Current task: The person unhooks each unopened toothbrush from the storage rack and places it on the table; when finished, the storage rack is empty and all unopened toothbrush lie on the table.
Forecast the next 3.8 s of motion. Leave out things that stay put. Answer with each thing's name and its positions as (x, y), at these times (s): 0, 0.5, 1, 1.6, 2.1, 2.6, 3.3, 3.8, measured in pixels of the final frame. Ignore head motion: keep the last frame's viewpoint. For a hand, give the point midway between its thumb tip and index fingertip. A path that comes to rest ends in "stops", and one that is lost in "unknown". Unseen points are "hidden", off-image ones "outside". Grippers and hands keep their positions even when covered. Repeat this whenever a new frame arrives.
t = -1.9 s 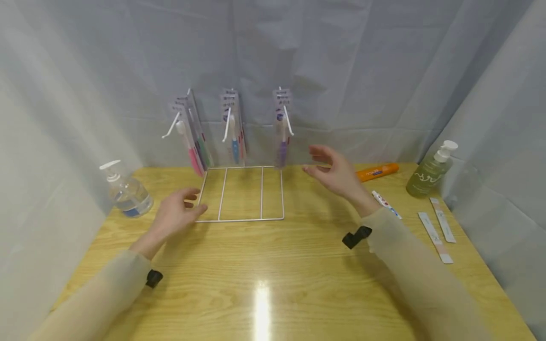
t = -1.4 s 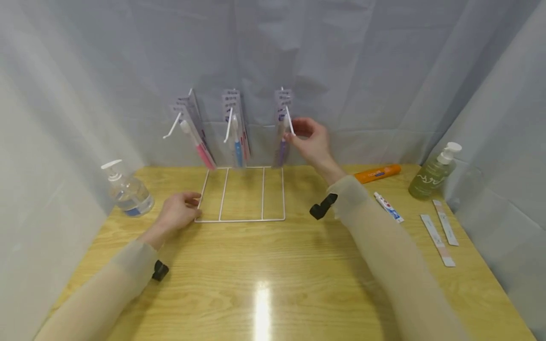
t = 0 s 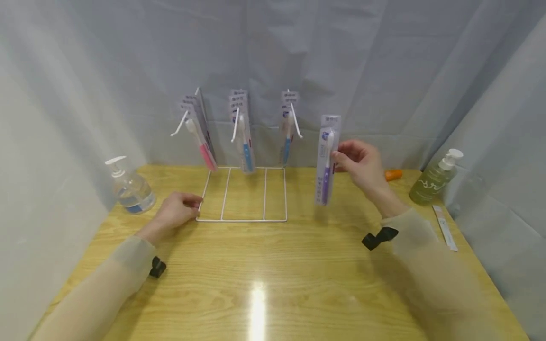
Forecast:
packaged purple toothbrush: (327, 161) (363, 212) (362, 255) (364, 268) stops
right hand: (324, 153) (358, 194) (351, 231) (353, 244) (356, 246) (355, 241) (318, 165) (294, 126)

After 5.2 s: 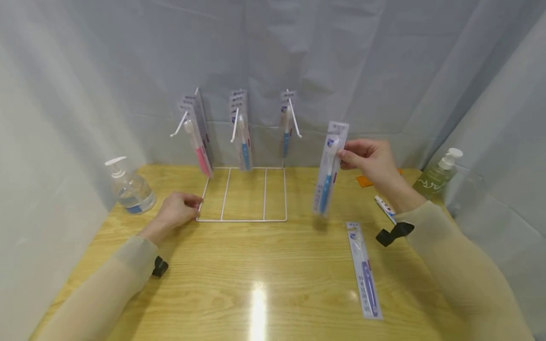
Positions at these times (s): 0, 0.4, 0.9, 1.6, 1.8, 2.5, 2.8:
packaged blue toothbrush: (330, 169) (340, 226) (340, 263) stops
right hand: (328, 152) (336, 199) (331, 230) (332, 234) (335, 233) (308, 163) (294, 130)

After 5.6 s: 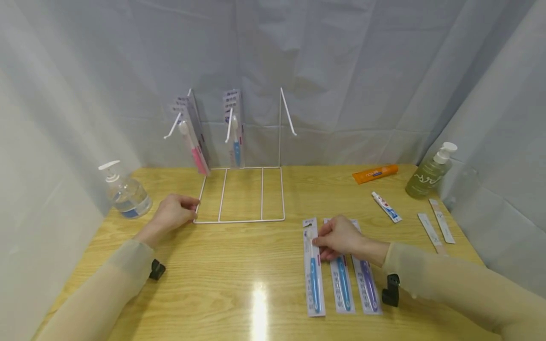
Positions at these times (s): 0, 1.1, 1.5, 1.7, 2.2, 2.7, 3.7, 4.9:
packaged blue toothbrush: (235, 133) (235, 133) (238, 134) (239, 135) (257, 157) (272, 261) (286, 272) (286, 274)
left hand: (194, 208) (222, 156) (227, 138) (227, 138) (246, 150) (266, 239) (276, 250) (225, 139)
right hand: (306, 240) (280, 194) (274, 197) stops

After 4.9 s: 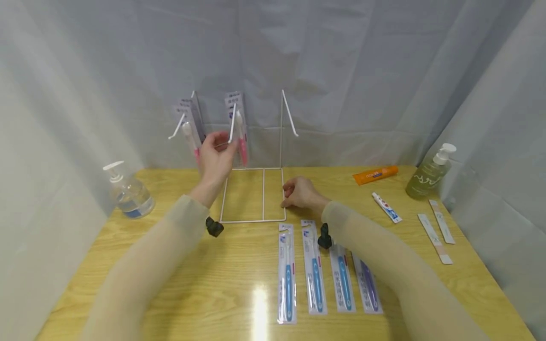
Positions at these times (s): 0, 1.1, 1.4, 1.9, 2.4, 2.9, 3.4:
packaged pink toothbrush: (240, 131) (256, 152) (262, 215) (260, 271) (263, 273) stops
left hand: (227, 140) (245, 148) (253, 199) (253, 249) (256, 253) (235, 199) (230, 133)

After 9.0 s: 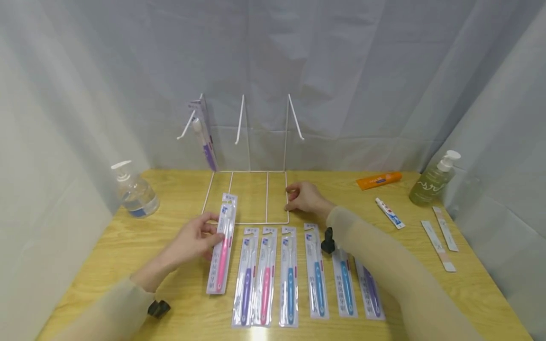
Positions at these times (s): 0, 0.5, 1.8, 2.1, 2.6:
packaged pink toothbrush: (223, 243) (223, 275) stops
left hand: (220, 226) (223, 253) (192, 144) (198, 138) (195, 136)

